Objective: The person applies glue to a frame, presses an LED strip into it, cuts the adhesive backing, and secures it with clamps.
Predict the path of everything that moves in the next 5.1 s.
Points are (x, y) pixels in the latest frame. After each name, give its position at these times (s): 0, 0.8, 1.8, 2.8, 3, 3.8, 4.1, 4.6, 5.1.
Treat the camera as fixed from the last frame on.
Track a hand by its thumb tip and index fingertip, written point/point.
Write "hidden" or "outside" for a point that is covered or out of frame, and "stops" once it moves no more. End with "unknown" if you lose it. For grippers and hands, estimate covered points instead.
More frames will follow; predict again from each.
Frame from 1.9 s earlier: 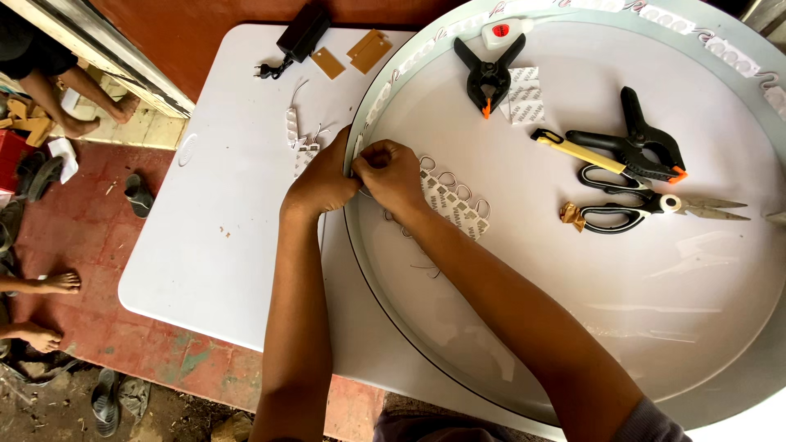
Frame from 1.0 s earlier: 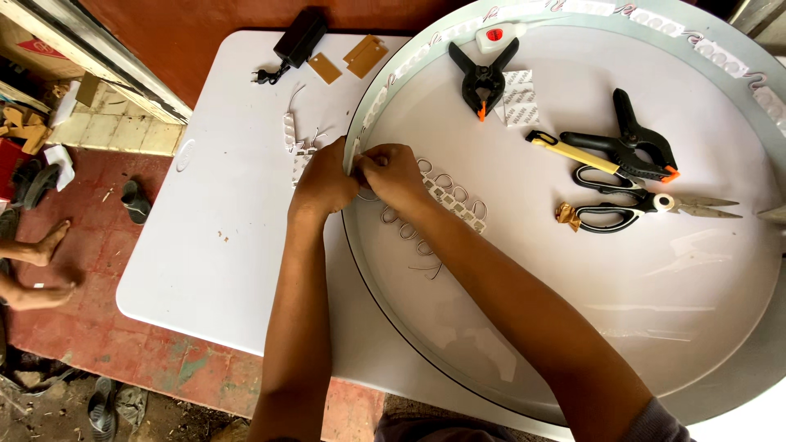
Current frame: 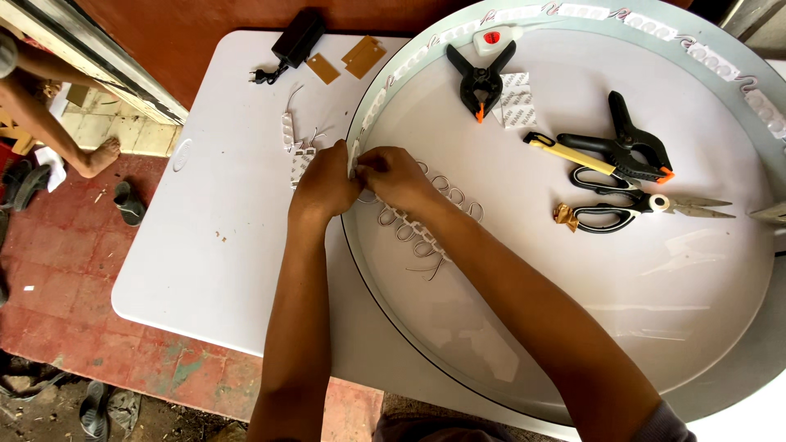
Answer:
black spring clamp with orange tips: (480, 80) (474, 103) (353, 107) (341, 123) (341, 124) (353, 120) stops
white glue bottle: (495, 39) (495, 39) (495, 39) (495, 39) (495, 39) (495, 39) (495, 39) (512, 49) (483, 73)
right hand: (360, 168)/(356, 165) (448, 113)/(481, 91) (372, 111)/(323, 55) (347, 115)/(289, 83) (349, 109)/(288, 75) (483, 45)/(508, 13) (475, 46)/(524, 28) (495, 61)/(515, 30) (466, 89)/(473, 58)

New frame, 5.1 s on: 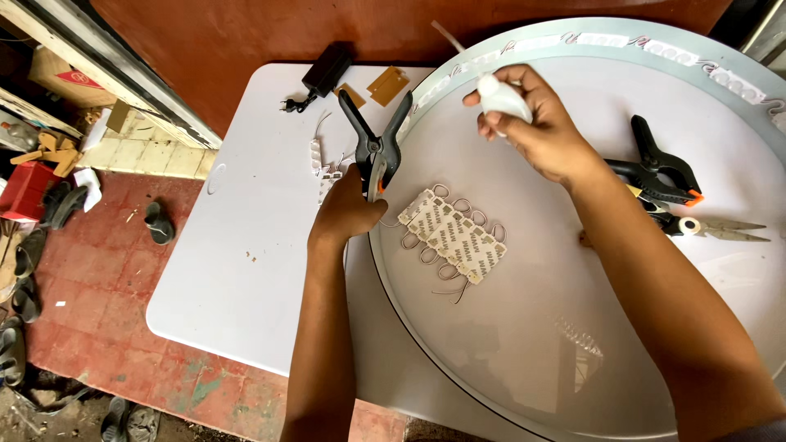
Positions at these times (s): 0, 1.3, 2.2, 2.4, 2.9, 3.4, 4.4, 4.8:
white glue bottle: (504, 102) (439, 171) (427, 189) (431, 186) (439, 188) (508, 109) (505, 122) (505, 122)
left hand: (375, 206)/(377, 188) (372, 206)/(379, 176) (370, 205)/(376, 176) (370, 205)/(377, 176) (371, 204)/(379, 177) (357, 184)/(369, 170) (373, 187)/(367, 150) (371, 224)/(366, 204)
right hand: (486, 117)/(493, 88) (434, 180)/(435, 169) (418, 195)/(412, 177) (422, 197)/(416, 184) (428, 199)/(424, 188) (510, 107)/(507, 103) (490, 107)/(540, 66) (475, 245)/(461, 220)

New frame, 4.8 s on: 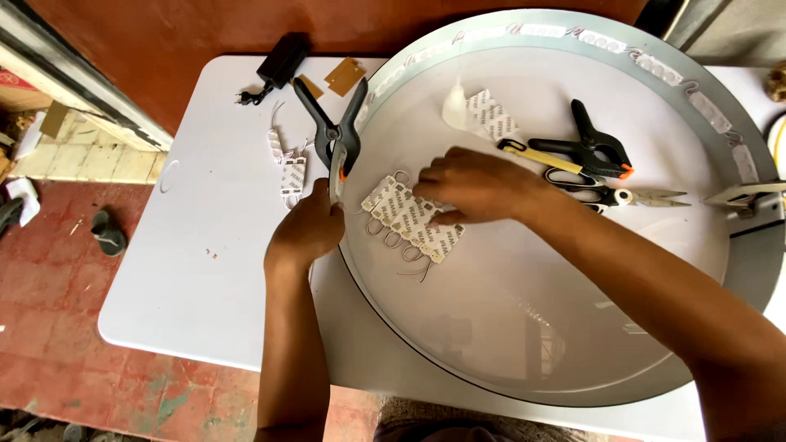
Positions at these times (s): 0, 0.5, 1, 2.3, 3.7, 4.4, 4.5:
white LED module strip: (411, 219) (411, 219) (411, 219) (407, 213) (440, 207) (467, 208) (467, 209)
left hand: (335, 208)/(328, 190) (335, 208)/(329, 180) (333, 193)/(325, 166) (364, 202)/(372, 188) (360, 184)/(383, 172) (342, 161)/(364, 138) (336, 163)/(355, 143)
right hand: (436, 221)/(422, 199) (456, 252)/(434, 204) (457, 261)/(431, 202) (400, 191)/(389, 192) (432, 230)/(428, 196) (400, 192)/(391, 181) (403, 192)/(395, 181)

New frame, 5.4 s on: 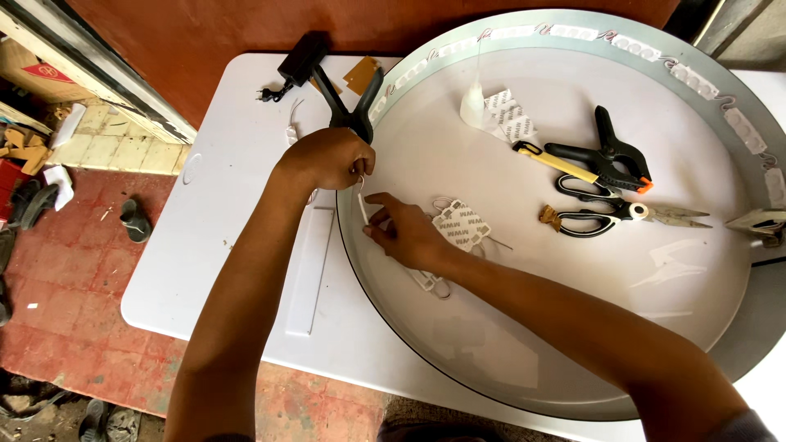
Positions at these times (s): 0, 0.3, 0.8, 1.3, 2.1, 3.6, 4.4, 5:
white LED module strip: (447, 236) (430, 239) (429, 239) (431, 238) (431, 236) (426, 210) (412, 211) (411, 213)
left hand: (355, 177)/(365, 177) (354, 180)/(364, 176) (352, 181)/(363, 177) (344, 174)/(329, 153) (356, 234)/(346, 221) (355, 172)/(359, 166) (352, 174)/(349, 163) (350, 172)/(350, 165)
right hand: (370, 229)/(367, 206) (354, 222)/(351, 203) (353, 227)/(348, 207) (354, 227)/(343, 210) (359, 231)/(345, 226) (365, 177)/(361, 177) (371, 181)/(360, 154) (369, 185)/(363, 153)

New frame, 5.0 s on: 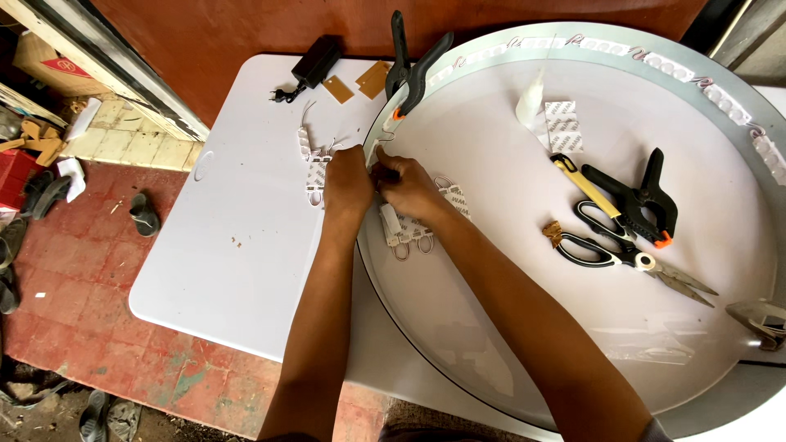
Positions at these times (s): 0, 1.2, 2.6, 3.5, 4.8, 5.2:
black spring clamp with orange tips: (642, 199) (636, 179) (361, 117) (375, 122) stops
white glue bottle: (531, 103) (531, 103) (531, 103) (531, 103) (471, 136) (472, 144)
right hand: (379, 187)/(374, 155) (600, 178)/(645, 138) (371, 119)/(328, 79) (449, 44)/(473, 27) (458, 141)/(456, 115) (464, 151)/(456, 124)

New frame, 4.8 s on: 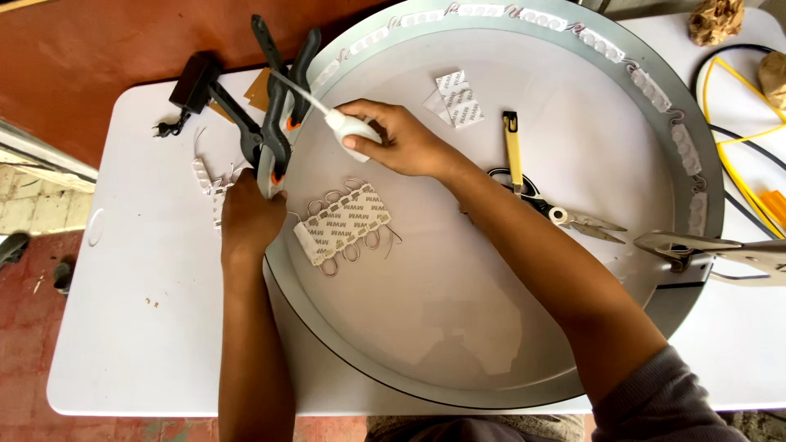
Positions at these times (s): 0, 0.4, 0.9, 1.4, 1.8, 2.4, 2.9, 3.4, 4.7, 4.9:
white glue bottle: (354, 134) (357, 142) (337, 154) (326, 160) (311, 181) (308, 180) (310, 187) (305, 181) (389, 101) (390, 109)
right hand: (345, 141)/(336, 114) (353, 150)/(337, 124) (332, 166)/(322, 141) (323, 172)/(312, 150) (314, 188)/(296, 168) (309, 190)/(294, 169) (311, 196)/(298, 179) (309, 186)/(295, 166) (383, 105)/(389, 86) (389, 120)/(398, 97)

